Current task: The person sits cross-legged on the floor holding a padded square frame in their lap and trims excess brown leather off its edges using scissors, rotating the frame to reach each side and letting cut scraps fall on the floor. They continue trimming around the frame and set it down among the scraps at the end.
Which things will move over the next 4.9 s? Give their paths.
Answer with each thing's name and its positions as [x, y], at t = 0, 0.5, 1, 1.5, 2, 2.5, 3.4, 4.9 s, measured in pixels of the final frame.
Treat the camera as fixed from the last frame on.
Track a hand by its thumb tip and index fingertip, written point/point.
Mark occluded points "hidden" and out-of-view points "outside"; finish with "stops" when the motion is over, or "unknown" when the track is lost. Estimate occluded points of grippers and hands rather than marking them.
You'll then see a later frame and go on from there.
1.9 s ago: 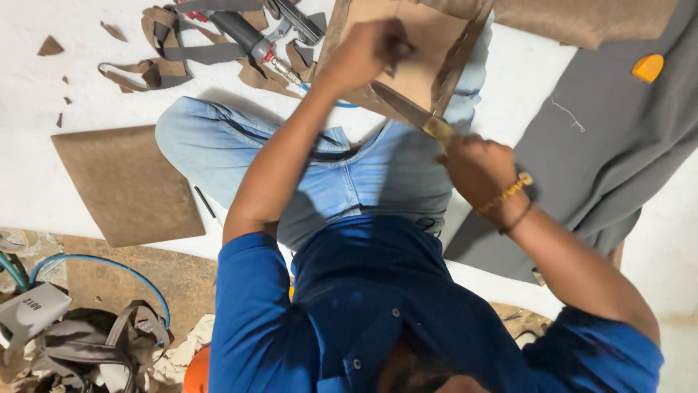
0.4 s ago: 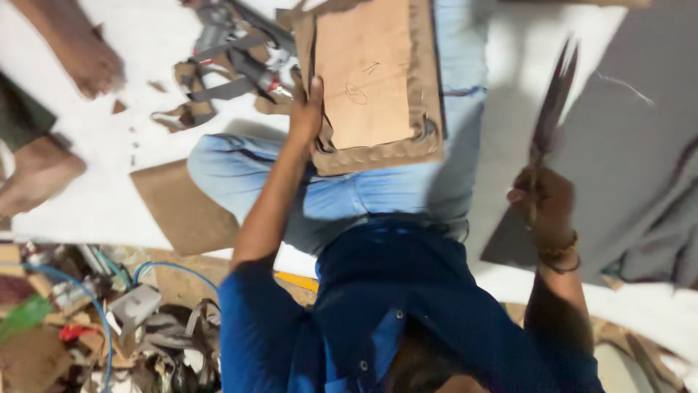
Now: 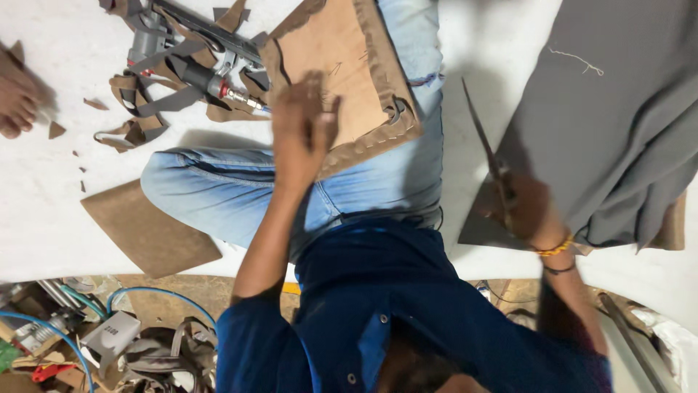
brown leather-covered padded frame: [340, 79] [329, 82] [328, 84] [322, 77] [323, 87] [326, 92] [325, 89] [330, 79]
large brass-handled scissors: [497, 175] [482, 151] [426, 139] [451, 151] [466, 170] [438, 214] [389, 164] [394, 147]
left hand: [329, 118]/[308, 89] [383, 150]/[379, 143] [388, 145]/[390, 136] [383, 125]/[382, 115] [343, 133]/[347, 124] [372, 142]/[367, 146] [371, 144]/[365, 152] [345, 134]/[345, 133]
right hand: [479, 209]/[502, 191] [495, 187]/[513, 151] [458, 169]/[469, 130] [487, 152]/[498, 152] [483, 207]/[505, 181] [472, 249]/[462, 257] [416, 173]/[395, 203] [416, 176]/[430, 151]

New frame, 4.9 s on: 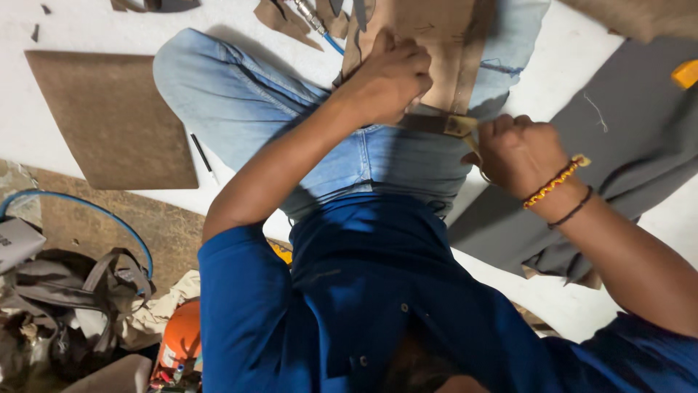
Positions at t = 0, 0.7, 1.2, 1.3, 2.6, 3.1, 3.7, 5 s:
brown leather-covered padded frame: [425, 31] [423, 42] [463, 12] [468, 7] outside outside outside outside
large brass-handled scissors: [456, 126] [510, 129] [582, 90] [576, 121] [464, 139] [455, 140] [474, 176] [572, 153]
left hand: [412, 95]/[414, 94] [372, 108]/[355, 67] [470, 109]/[463, 90] [480, 99]/[472, 79] [475, 88]/[456, 98] [468, 79]/[453, 94] [453, 31]/[441, 44] [470, 67]/[480, 56]
right hand: [466, 161]/[494, 141] [488, 158]/[484, 165] [557, 118]/[531, 121] [558, 159]/[535, 150] [465, 172]/[443, 171] [449, 169]/[438, 182] [472, 215]/[451, 213] [540, 202]/[599, 181]

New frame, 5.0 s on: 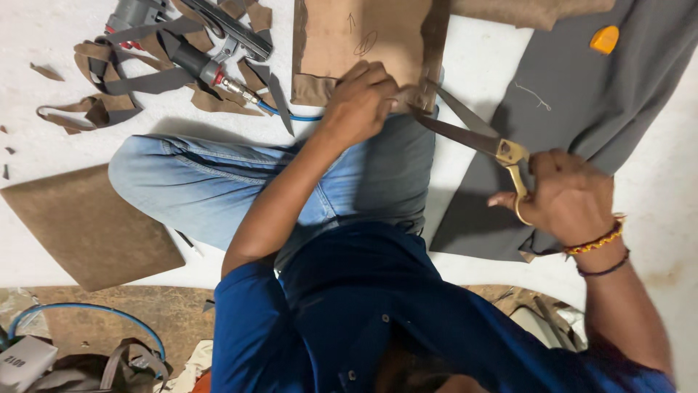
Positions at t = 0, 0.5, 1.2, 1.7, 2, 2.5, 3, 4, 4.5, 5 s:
brown leather-covered padded frame: [369, 33] [369, 28] [390, 22] [389, 12] [385, 5] outside [379, 28] stops
large brass-handled scissors: [505, 151] [458, 106] [484, 102] [427, 99] [402, 100] [378, 103] [396, 109] [429, 200] [406, 187] [397, 147]
left hand: [390, 101]/[394, 90] [399, 91]/[400, 88] [408, 80]/[408, 78] [417, 69]/[414, 62] [417, 64]/[413, 60] [416, 57]/[409, 48] [318, 107]/[300, 66] [396, 93]/[393, 92] [383, 91]/[379, 84] [392, 94]/[380, 91]
right hand: [492, 203]/[537, 170] [479, 144]/[504, 115] [494, 150]/[523, 104] [439, 129]/[458, 100] [413, 123]/[431, 99] [394, 119]/[403, 102] [414, 144]/[434, 123] [444, 244]/[426, 243] [418, 219]/[402, 225] [411, 175]/[389, 186]

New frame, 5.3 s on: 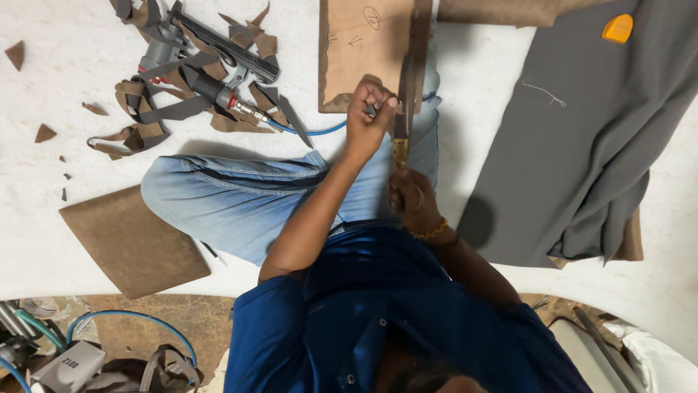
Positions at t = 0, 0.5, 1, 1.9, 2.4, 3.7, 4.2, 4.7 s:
brown leather-covered padded frame: [373, 38] [372, 41] outside [102, 263] stops
large brass-handled scissors: [400, 144] [486, 119] [470, 101] [404, 206] [380, 212] [295, 144] [232, 161] [245, 154]
left hand: [394, 100]/[382, 99] [275, 118]/[240, 87] [350, 49]/[339, 22] [171, 269]/[162, 276] [168, 246]/[146, 255] [281, 132]/[288, 123] [203, 139]/[220, 146] [227, 133]/[231, 135]
right hand: [401, 169]/[395, 187] [468, 148]/[460, 162] [455, 146]/[452, 149] [382, 255]/[375, 308] [378, 226]/[372, 287] [301, 188]/[305, 152] [462, 201]/[466, 186] [449, 277]/[446, 267]

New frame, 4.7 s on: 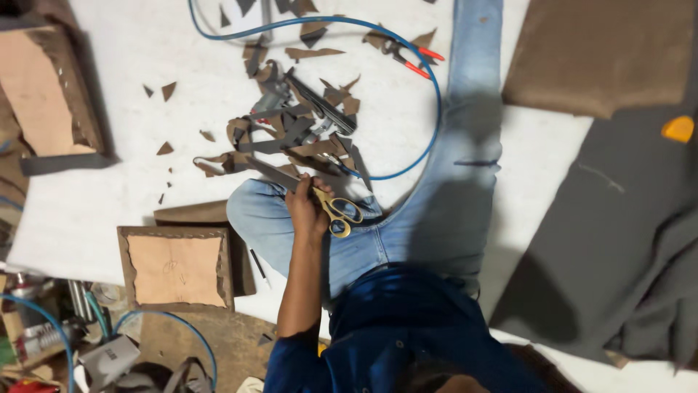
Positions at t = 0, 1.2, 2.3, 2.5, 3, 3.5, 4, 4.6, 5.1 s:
large brass-handled scissors: [316, 194] [323, 171] [181, 158] [178, 160] [172, 160] [157, 158] hidden hidden hidden
left hand: [306, 175]/[308, 177] [312, 150]/[314, 151] [148, 144]/[154, 139] [144, 145]/[149, 141] [140, 145]/[143, 144] [107, 142]/[111, 134] [277, 159]/[262, 152] [278, 161]/[271, 165] [279, 160]/[270, 160]
right hand: [491, 354]/[487, 343] [344, 193]/[339, 186] [349, 202]/[344, 196] [350, 202]/[344, 196] [348, 203]/[343, 196] [347, 204]/[343, 195] [386, 144]/[382, 134] [458, 71]/[478, 34] [459, 71]/[478, 36]

